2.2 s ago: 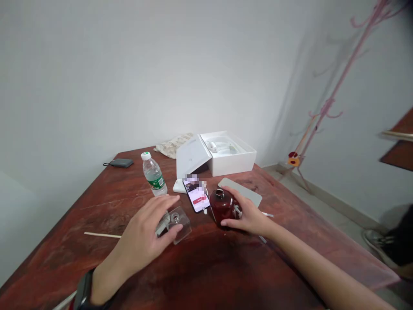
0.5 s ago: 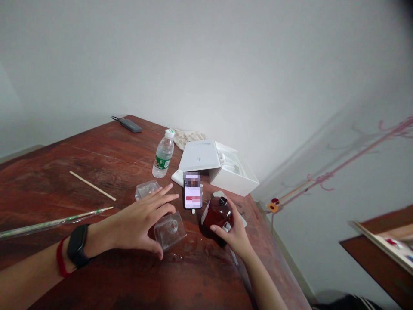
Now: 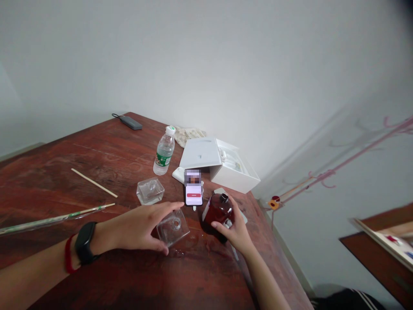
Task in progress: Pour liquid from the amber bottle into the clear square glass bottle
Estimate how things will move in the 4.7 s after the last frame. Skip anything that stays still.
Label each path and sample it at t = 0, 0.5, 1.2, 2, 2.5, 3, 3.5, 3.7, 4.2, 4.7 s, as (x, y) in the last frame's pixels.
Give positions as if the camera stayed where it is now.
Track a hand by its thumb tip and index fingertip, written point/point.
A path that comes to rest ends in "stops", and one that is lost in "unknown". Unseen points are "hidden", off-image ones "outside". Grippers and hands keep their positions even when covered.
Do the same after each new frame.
amber bottle: (218, 214) (219, 213) (218, 214) (214, 215) (207, 220) stops
left hand: (167, 252)/(186, 205) (168, 254)/(185, 205) (168, 254)/(184, 206) (174, 253)/(180, 205) (178, 253)/(184, 204) (177, 256)/(184, 206) (177, 260)/(184, 207) (178, 260)/(183, 208) (180, 258)/(182, 208) (181, 258)/(183, 207)
right hand: (212, 223)/(224, 195) (211, 222)/(223, 195) (211, 222)/(223, 195) (207, 227)/(218, 201) (207, 230)/(212, 207) (207, 229)/(208, 206) (207, 228)/(206, 208) (209, 226)/(207, 208) stops

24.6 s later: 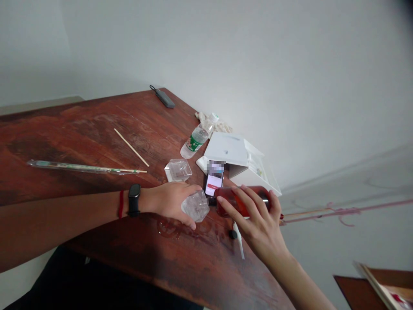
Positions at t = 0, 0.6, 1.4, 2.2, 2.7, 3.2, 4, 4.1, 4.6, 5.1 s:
amber bottle: (241, 201) (234, 206) (237, 208) (233, 206) (241, 206) (237, 204) (238, 205) (239, 205) (238, 206) (233, 206)
left hand: (194, 231)/(202, 192) (187, 227)/(203, 191) (205, 185)/(198, 187) (139, 200)/(141, 202) (205, 287)/(207, 259) (173, 145)/(181, 155) (180, 180)/(183, 158) (180, 180)/(183, 158) (182, 180)/(180, 159) (181, 181)/(179, 160)
right hand: (236, 212)/(222, 198) (230, 213)/(227, 195) (223, 214)/(247, 189) (227, 214)/(240, 190) (249, 207)/(241, 194) (236, 207)/(236, 197) (235, 206)/(243, 194) (236, 207)/(242, 194) (238, 207)/(241, 199) (230, 210)/(238, 198)

